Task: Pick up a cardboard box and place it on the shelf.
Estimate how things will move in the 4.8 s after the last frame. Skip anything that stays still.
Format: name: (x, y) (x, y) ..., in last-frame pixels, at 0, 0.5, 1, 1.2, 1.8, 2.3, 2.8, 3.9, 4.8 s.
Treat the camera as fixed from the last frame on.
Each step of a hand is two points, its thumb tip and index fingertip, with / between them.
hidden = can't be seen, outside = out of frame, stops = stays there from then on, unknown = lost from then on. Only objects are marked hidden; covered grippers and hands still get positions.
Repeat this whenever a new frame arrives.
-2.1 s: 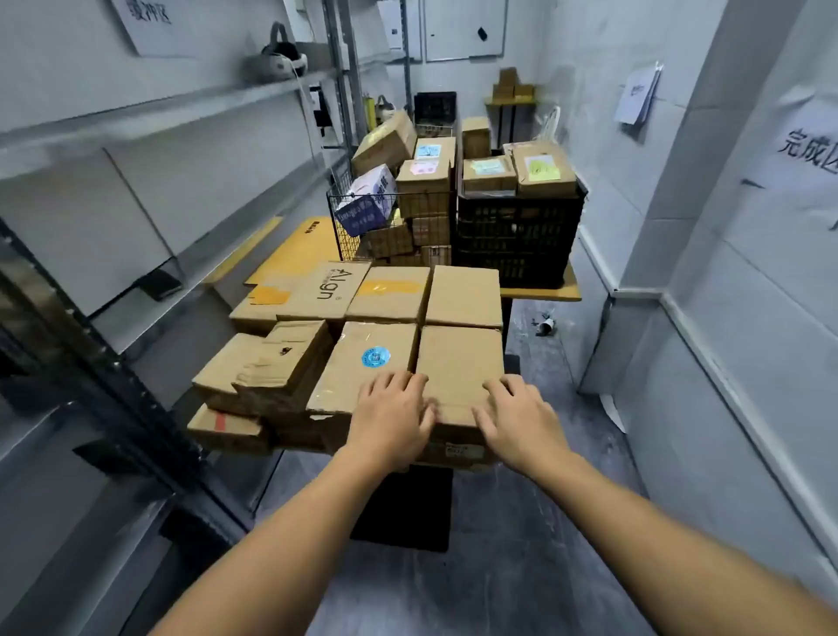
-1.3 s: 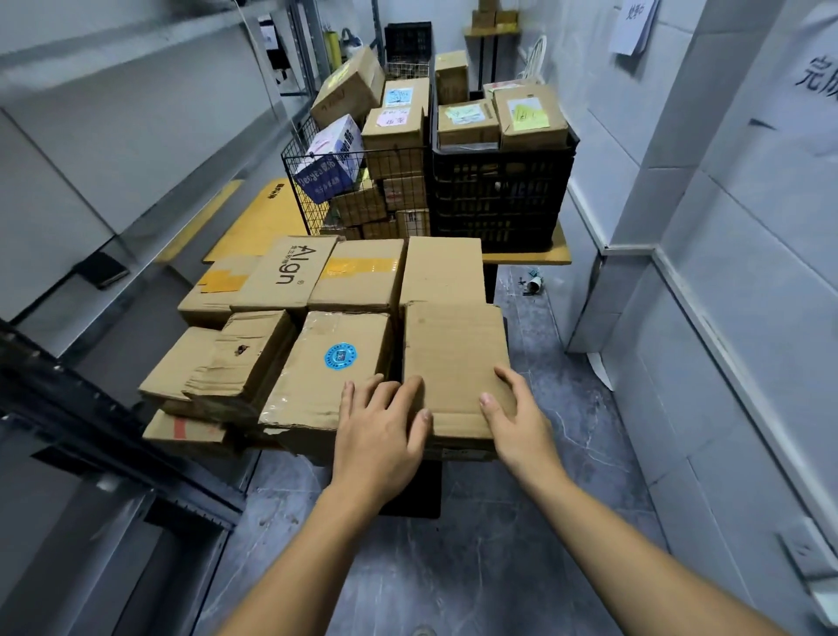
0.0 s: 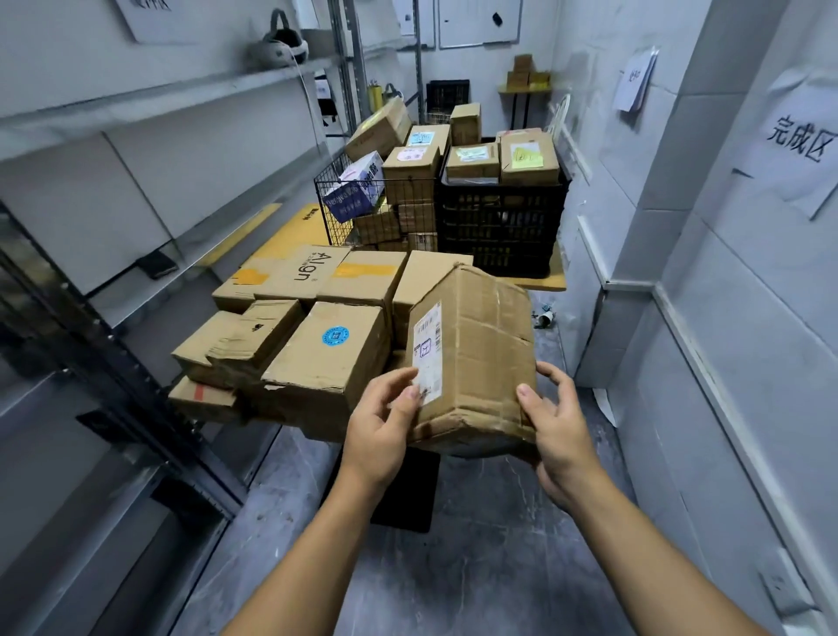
brown cardboard box with white shipping label: (471, 361) (417, 363) (239, 415) (121, 467) outside hidden hidden hidden hidden
left hand: (417, 389)/(416, 371) (388, 419)/(359, 377) (235, 486)/(178, 438) (130, 552)/(55, 505) outside unknown
right hand: (520, 386)/(531, 365) (488, 391)/(478, 365) (311, 439)/(316, 377) (196, 495)/(225, 410) outside outside unknown

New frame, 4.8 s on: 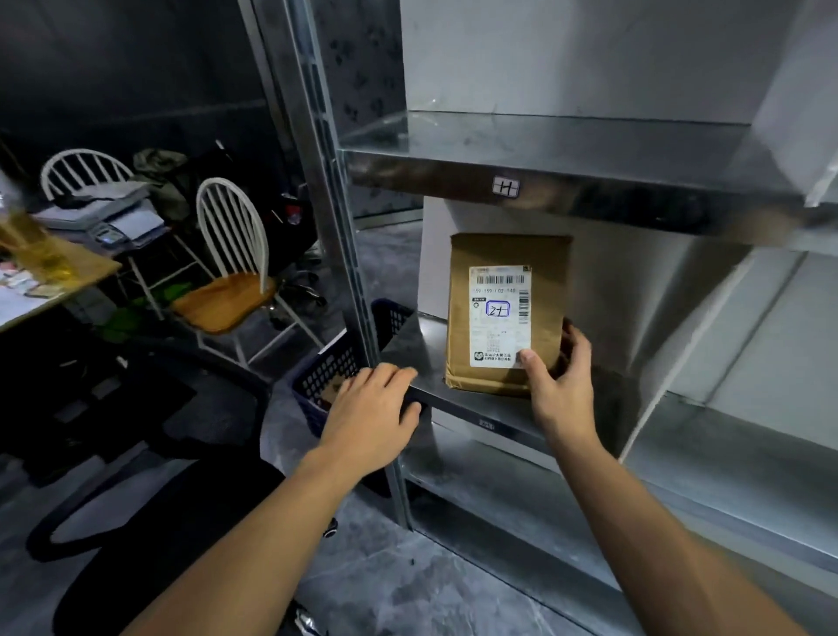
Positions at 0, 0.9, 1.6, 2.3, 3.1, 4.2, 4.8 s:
brown cardboard box with white shipping label: (507, 313) (458, 295) (452, 299) (452, 299) hidden hidden hidden
left hand: (417, 399)/(413, 366) (410, 376)/(421, 355) (414, 382)/(426, 360) (707, 578)/(726, 539) unknown
right hand: (525, 351)/(561, 321) (466, 342)/(501, 317) (473, 362)/(507, 345) outside/(835, 624) unknown

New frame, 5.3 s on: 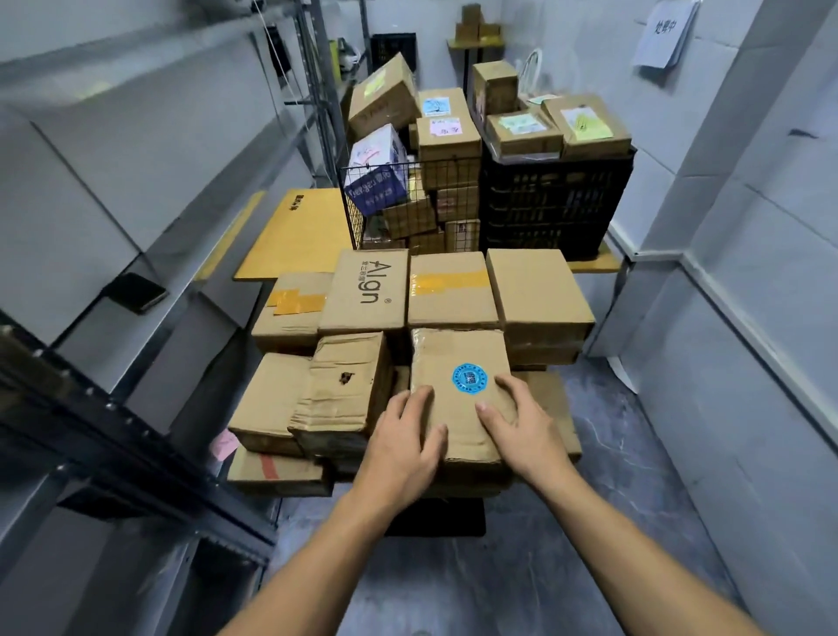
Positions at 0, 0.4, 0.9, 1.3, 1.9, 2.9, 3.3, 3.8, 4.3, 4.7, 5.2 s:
cardboard box with round blue sticker: (461, 393) (500, 387) (507, 381) (526, 382) (522, 366) (378, 478) outside hidden hidden hidden hidden
left hand: (442, 421)/(428, 384) (452, 411)/(438, 374) (489, 427)/(462, 384) (507, 427)/(479, 376) (485, 432)/(458, 383) (370, 590)/(298, 541) unknown
right hand: (479, 402)/(495, 375) (534, 403)/(547, 375) (561, 407)/(558, 373) (557, 410)/(575, 351) (578, 399)/(595, 348) (413, 534)/(433, 423) outside unknown

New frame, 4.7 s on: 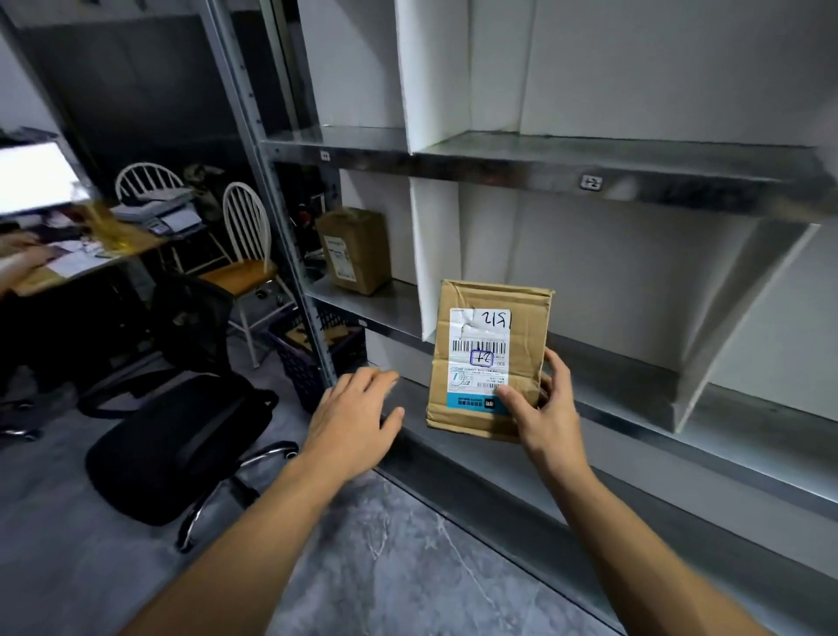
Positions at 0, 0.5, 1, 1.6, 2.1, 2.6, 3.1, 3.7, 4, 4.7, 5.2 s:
cardboard box with round blue sticker: (488, 359) (429, 308) (345, 278) (350, 248) (393, 245) (406, 252) (402, 261) (402, 261) (402, 261) hidden hidden
left hand: (401, 403)/(396, 368) (366, 351)/(363, 323) (302, 322)/(310, 298) (311, 288)/(320, 272) (344, 276)/(354, 265) (351, 272)/(361, 263) (336, 271)/(347, 260) (335, 319)/(355, 308) (379, 364)/(405, 355) outside outside
right hand: (501, 384)/(542, 343) (444, 333)/(477, 297) (362, 305)/(396, 277) (365, 273)/(394, 253) (400, 274)/(427, 262) (411, 284)/(435, 275) (398, 299)/(425, 291) (358, 347)/(378, 352) (403, 407)/(419, 419) outside unknown

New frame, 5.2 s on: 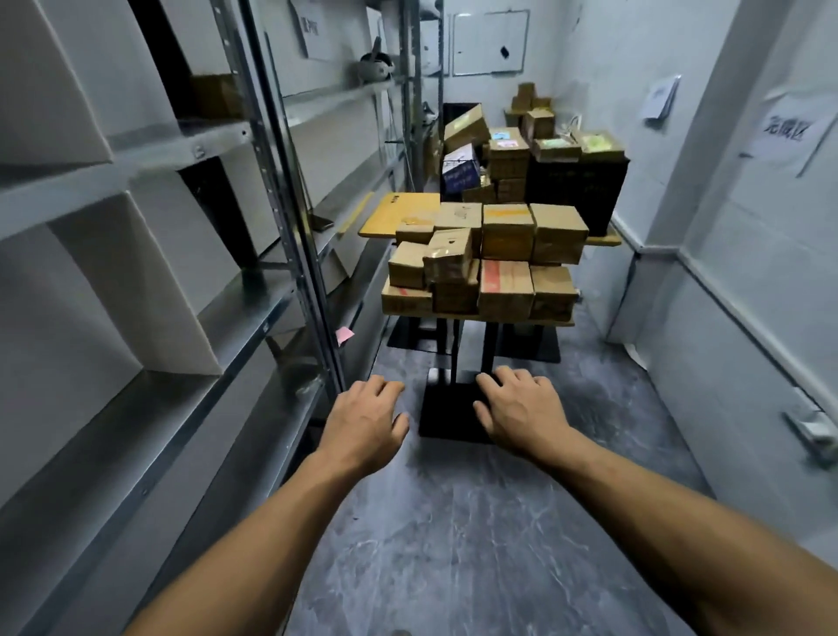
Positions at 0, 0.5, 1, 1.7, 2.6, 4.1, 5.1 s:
crumpled narrow cardboard box: (449, 254) (449, 254) (449, 254) (450, 255) (458, 226) (437, 224) (329, 264)
left hand: (407, 411)/(402, 383) (416, 321)/(416, 306) (425, 247)/(424, 239) (436, 252)/(431, 245) (440, 222)/(435, 222) (430, 234)/(416, 213) (329, 279)/(297, 265)
right hand: (474, 405)/(485, 386) (460, 331)/(470, 322) (450, 253)/(456, 245) (455, 252)/(459, 245) (470, 226)/(472, 217) (461, 221)/(458, 219) (337, 272)/(336, 248)

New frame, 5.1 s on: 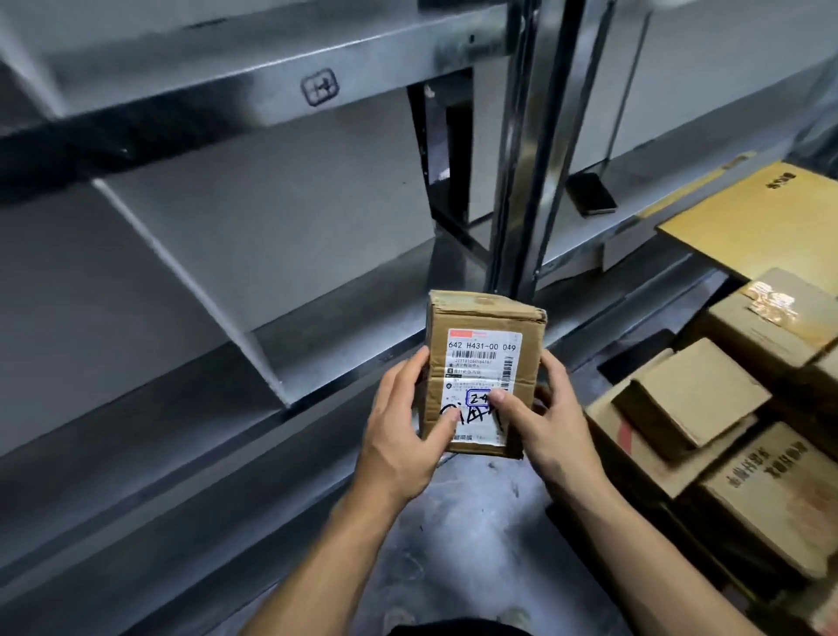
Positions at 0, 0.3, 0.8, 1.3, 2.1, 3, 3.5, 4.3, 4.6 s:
crumpled narrow cardboard box: (482, 374) (413, 352) (332, 294) (298, 284) (290, 287) (304, 309) stops
small plain cardboard box: (694, 396) (694, 396) (694, 396) (694, 396) (694, 396) (694, 396) (694, 396) (709, 382) (705, 376)
left hand: (455, 411)/(425, 347) (344, 399)/(332, 361) (302, 394)/(291, 360) (302, 375)/(292, 353) (294, 381)/(286, 360) (420, 428)/(422, 385) (630, 418)/(640, 384) (676, 398)/(677, 356) (663, 385)/(651, 346)
right hand: (490, 394)/(520, 345) (417, 374)/(445, 326) (343, 311)/(359, 271) (319, 296)/(324, 261) (307, 312)/(322, 281) (488, 434)/(507, 412) (696, 458)/(722, 435) (719, 399)/(716, 385) (727, 403)/(736, 388)

